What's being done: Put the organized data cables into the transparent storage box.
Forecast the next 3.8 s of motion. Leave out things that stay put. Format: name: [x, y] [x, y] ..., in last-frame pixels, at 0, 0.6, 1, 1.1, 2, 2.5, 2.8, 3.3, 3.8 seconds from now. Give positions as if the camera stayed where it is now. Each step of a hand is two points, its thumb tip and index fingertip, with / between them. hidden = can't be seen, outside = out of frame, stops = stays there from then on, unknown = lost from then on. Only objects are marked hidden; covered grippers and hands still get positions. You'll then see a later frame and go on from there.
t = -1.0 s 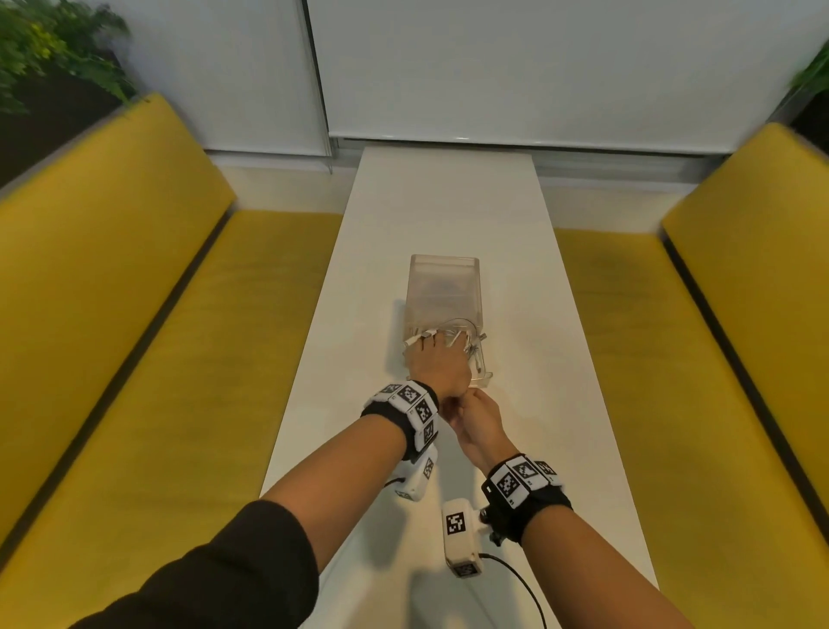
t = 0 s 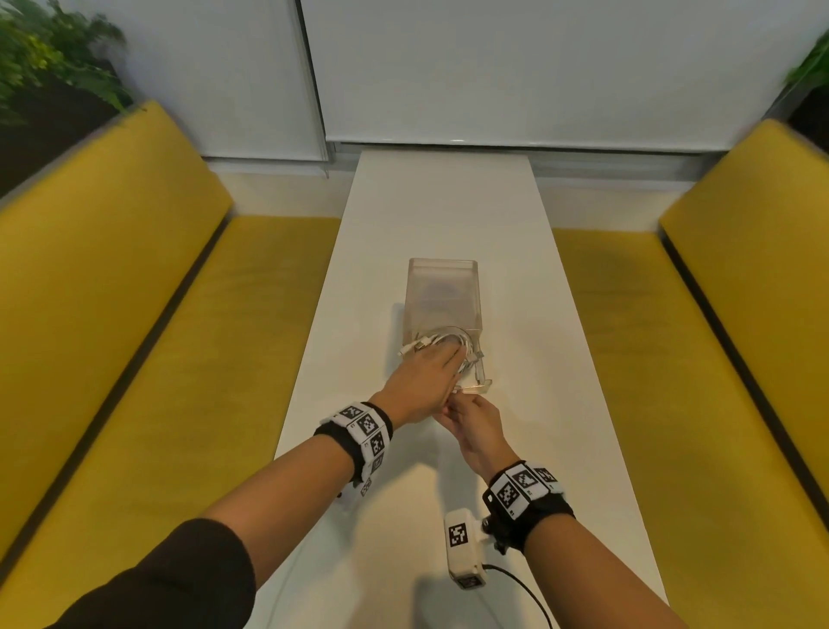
bundle of white data cables: [447, 340] [472, 349] [461, 352] [460, 353] [448, 333] [467, 342] [458, 341] [459, 343] [445, 337]
left hand: [459, 373]/[460, 351] [463, 361]/[466, 326] [464, 367]/[458, 339] [460, 369]/[457, 348] [453, 365]/[454, 341] [462, 353]/[466, 324] [470, 366]/[462, 340] [468, 366]/[460, 334] [448, 382]/[464, 354]

